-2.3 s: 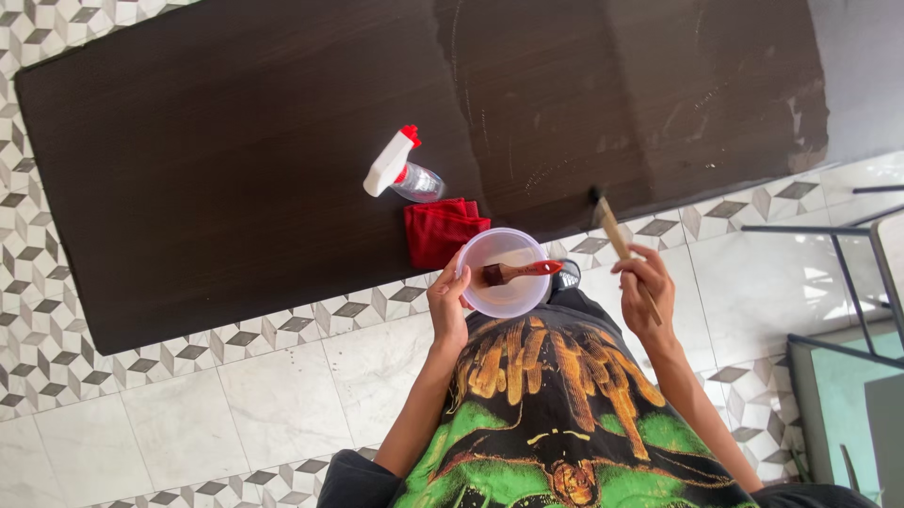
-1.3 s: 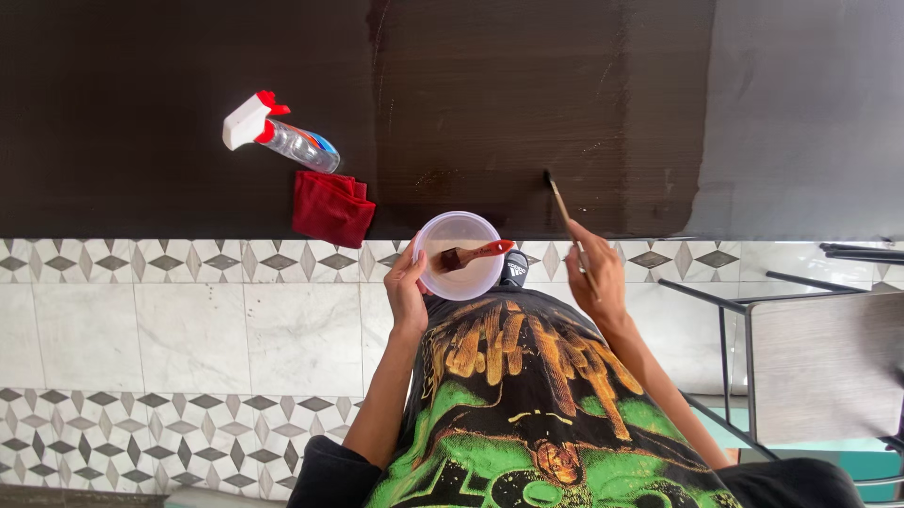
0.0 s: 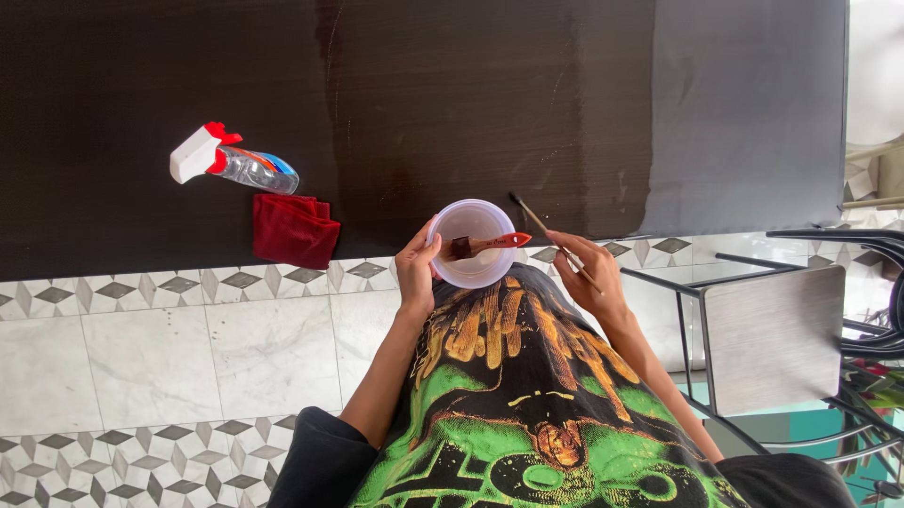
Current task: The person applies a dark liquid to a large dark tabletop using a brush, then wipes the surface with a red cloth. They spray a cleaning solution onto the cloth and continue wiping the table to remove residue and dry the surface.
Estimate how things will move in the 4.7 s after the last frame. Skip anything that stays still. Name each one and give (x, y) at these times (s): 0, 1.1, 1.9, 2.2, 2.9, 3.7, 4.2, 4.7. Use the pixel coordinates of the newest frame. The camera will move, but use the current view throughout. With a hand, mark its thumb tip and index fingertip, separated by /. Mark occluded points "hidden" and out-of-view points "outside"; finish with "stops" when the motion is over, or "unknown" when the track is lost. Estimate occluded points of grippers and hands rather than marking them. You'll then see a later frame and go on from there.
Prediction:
round translucent plastic tub: (472, 243) (458, 233) (451, 214) (471, 203) (464, 206) stops
long wooden-handled brush: (554, 241) (541, 232) (547, 213) (556, 190) (540, 175) (571, 164) (601, 144) (588, 149)
small red-handled paintbrush: (489, 244) (476, 232) (467, 212) (488, 202) (481, 205) stops
left hand: (438, 234)/(436, 216) (423, 227)/(421, 208) (418, 207)/(415, 191) (437, 196)/(436, 181) (429, 199)/(428, 183) (431, 224)/(423, 191) (432, 227)/(423, 189) (432, 222)/(424, 183)
right hand: (558, 253)/(551, 231) (543, 240)/(538, 224) (549, 221)/(541, 205) (560, 203)/(552, 184) (550, 187)/(539, 181) (580, 168)/(568, 167) (602, 142)/(591, 152) (591, 141)/(585, 159)

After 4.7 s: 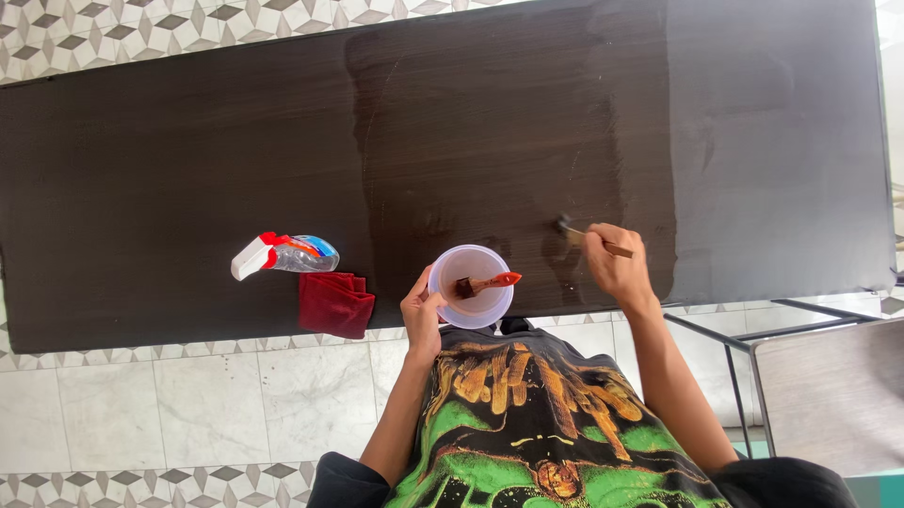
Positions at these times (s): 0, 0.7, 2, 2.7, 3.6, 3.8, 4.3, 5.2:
round translucent plastic tub: (470, 286) (474, 282) (480, 277) (489, 266) (493, 261) (499, 261) (509, 258) (510, 252)
long wooden-handled brush: (593, 240) (595, 208) (594, 212) (623, 192) (568, 180) (595, 143) (595, 203) (587, 175)
small red-handled paintbrush: (486, 284) (491, 280) (499, 276) (507, 266) (512, 258) (516, 257) (527, 254) (529, 250)
left hand: (443, 302)/(436, 263) (447, 299)/(440, 261) (451, 293)/(447, 252) (459, 280)/(456, 240) (465, 281)/(455, 241) (470, 280)/(460, 240) (478, 276)/(470, 236) (480, 272)/(472, 232)
right hand: (595, 233)/(590, 249) (601, 205)/(595, 220) (597, 202)/(596, 224) (623, 190)/(616, 204) (567, 181)/(567, 193) (594, 143)/(590, 156) (593, 203)/(589, 213) (588, 175)/(584, 188)

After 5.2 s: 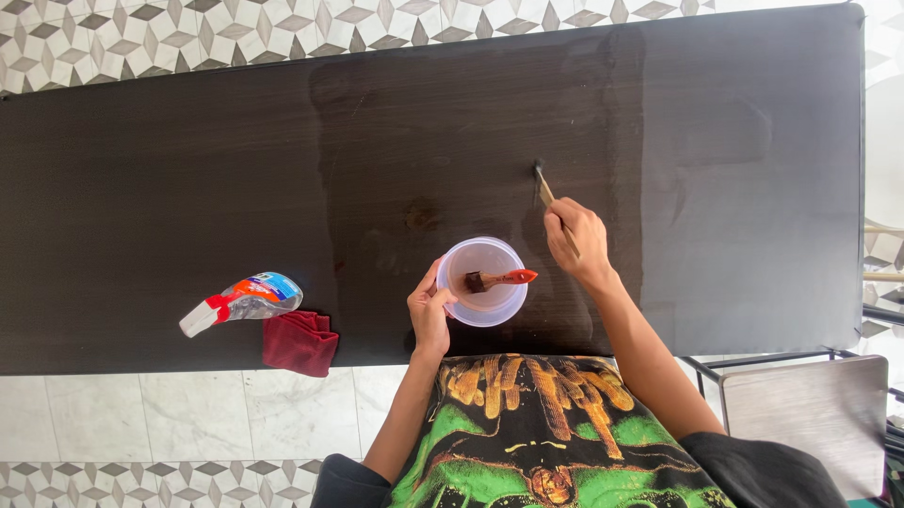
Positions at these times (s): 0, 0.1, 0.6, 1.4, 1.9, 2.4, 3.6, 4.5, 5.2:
round translucent plastic tub: (482, 281) (482, 281) (484, 282) (481, 279) (484, 277) (483, 274) (484, 266) (481, 262) (473, 267)
long wooden-handled brush: (555, 210) (557, 188) (590, 198) (576, 187) (614, 171) (617, 141) (593, 130) (624, 125) (633, 90)
small red-handled paintbrush: (500, 279) (500, 280) (502, 280) (501, 277) (504, 275) (503, 272) (503, 266) (502, 260) (493, 266)
left hand: (451, 300)/(446, 259) (451, 299)/(445, 258) (452, 300)/(446, 259) (451, 295)/(445, 255) (453, 294)/(446, 254) (451, 292)/(445, 252) (452, 284)/(445, 243) (449, 281)/(442, 241) (441, 288)/(435, 247)
right hand: (556, 211)/(553, 223) (555, 187)/(551, 197) (587, 196)/(582, 209) (577, 187)/(571, 200) (612, 168)/(610, 186) (615, 141)/(609, 154) (594, 129)/(587, 143) (622, 126)/(618, 144) (629, 89)/(625, 103)

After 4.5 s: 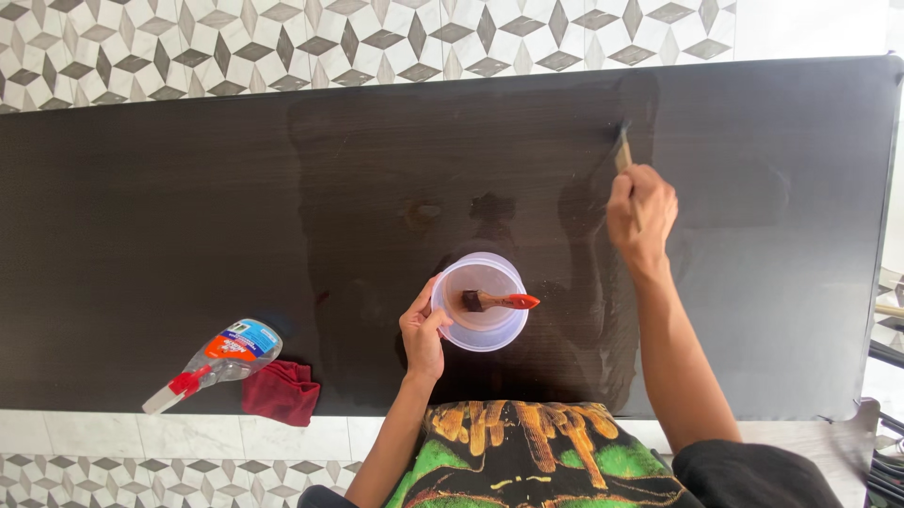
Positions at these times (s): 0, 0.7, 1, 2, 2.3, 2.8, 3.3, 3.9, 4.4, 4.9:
round translucent plastic tub: (479, 302) (471, 307) (471, 317) (450, 330) (445, 331) (448, 332) (451, 351) (444, 372) (417, 401) (394, 450)
long wooden-handled brush: (629, 176) (640, 141) (592, 149) (496, 150) (456, 155) (490, 159) (493, 194) (482, 200) (439, 278) (428, 382)
small red-handled paintbrush: (500, 301) (490, 306) (491, 315) (469, 328) (465, 329) (468, 331) (472, 349) (464, 369) (435, 397) (410, 446)
left hand: (446, 320)/(440, 278) (438, 327)/(432, 284) (438, 336)/(432, 295) (418, 352)/(410, 310) (413, 353)/(406, 311) (414, 354)/(408, 312) (417, 370)/(413, 326) (410, 391)/(405, 348) (385, 428)/(377, 385) (364, 480)/(353, 433)
right hand: (627, 177)/(622, 194) (635, 139)/(631, 152) (589, 148)/(584, 160) (487, 151)/(491, 168) (449, 155)/(454, 170) (486, 166)/(484, 179) (494, 193)/(488, 210) (492, 202)/(476, 213) (449, 283)/(439, 297) (434, 384)/(426, 401)

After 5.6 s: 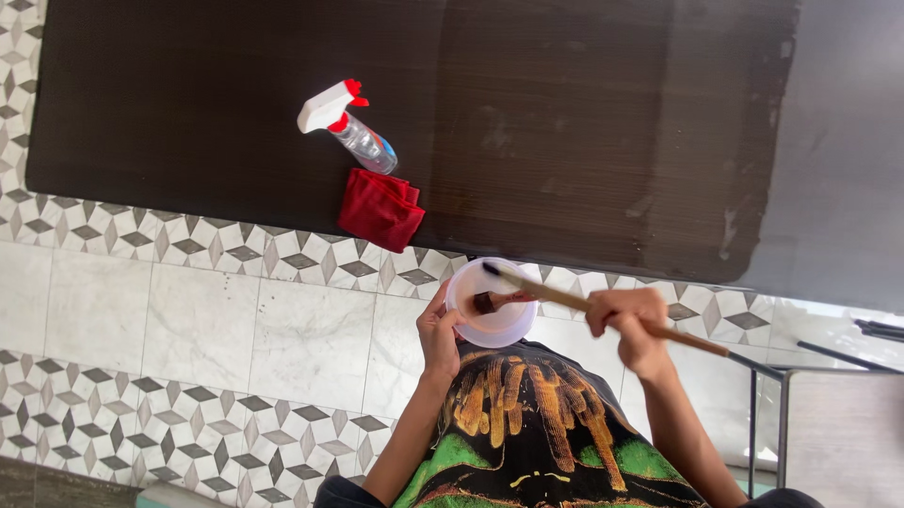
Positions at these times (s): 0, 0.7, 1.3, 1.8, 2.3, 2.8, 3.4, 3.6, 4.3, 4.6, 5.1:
round translucent plastic tub: (492, 302) (504, 281) (520, 277) (516, 277) (498, 277) (492, 274) (489, 273) (493, 270) (496, 267) (495, 267) (503, 266)
long wooden-handled brush: (605, 310) (643, 297) (597, 239) (638, 241) (610, 241) (627, 215) (591, 247) (638, 223) (592, 217) (576, 214) (632, 279)
small red-handled paintbrush: (504, 299) (519, 279) (539, 276) (535, 277) (515, 278) (510, 276) (508, 276) (512, 272) (515, 269) stops
left hand: (461, 319)/(455, 278) (476, 302)/(466, 263) (490, 297)/(481, 257) (483, 295)/(479, 252) (465, 290)/(464, 248) (457, 285)/(457, 244) (454, 286)/(453, 244) (457, 288)/(455, 245) (461, 285)/(459, 243) (461, 284)/(459, 242) (470, 279)/(469, 237)
right hand: (611, 313)/(602, 334) (653, 299)/(632, 315) (598, 244)/(581, 254) (638, 247)/(618, 246) (605, 248)/(590, 243) (622, 227)/(609, 222) (592, 252)/(577, 255) (638, 230)/(622, 227) (597, 223)/(579, 220) (581, 217)/(561, 214) (644, 285)/(624, 291)

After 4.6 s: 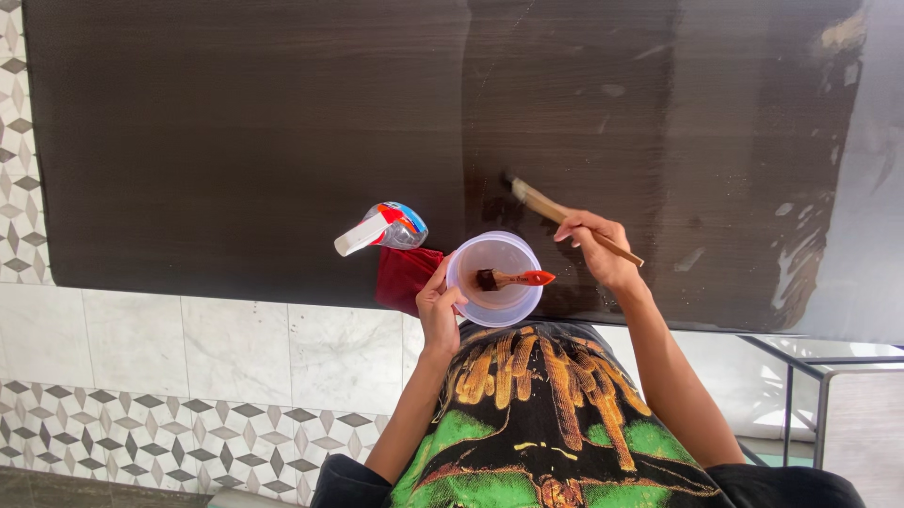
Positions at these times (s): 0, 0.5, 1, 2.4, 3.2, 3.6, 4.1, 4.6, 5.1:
round translucent plastic tub: (494, 279) (502, 278) (535, 298) (522, 305) (529, 294) (534, 292) (538, 284) (554, 272) (570, 252)
long wooden-handled brush: (572, 222) (627, 291) (564, 360) (674, 293) (655, 307) (654, 279) (675, 237) (691, 224) (713, 196)
small red-handled paintbrush: (514, 279) (520, 277) (552, 301) (541, 304) (549, 294) (553, 291) (558, 283) (572, 271) (590, 251)
left hand: (461, 299)/(457, 256) (469, 293)/(467, 251) (500, 308)/(505, 264) (488, 321)/(485, 277) (495, 309)/(493, 267) (501, 309)/(497, 266) (506, 305)/(499, 262) (520, 293)/(512, 250) (534, 270)/(527, 227)
right hand: (577, 224)/(558, 222) (639, 296)/(620, 303) (557, 364)/(557, 369) (672, 302)/(659, 298) (656, 318)/(638, 318) (657, 289)/(640, 290) (674, 247)/(655, 245) (692, 229)/(673, 230) (708, 201)/(691, 203)

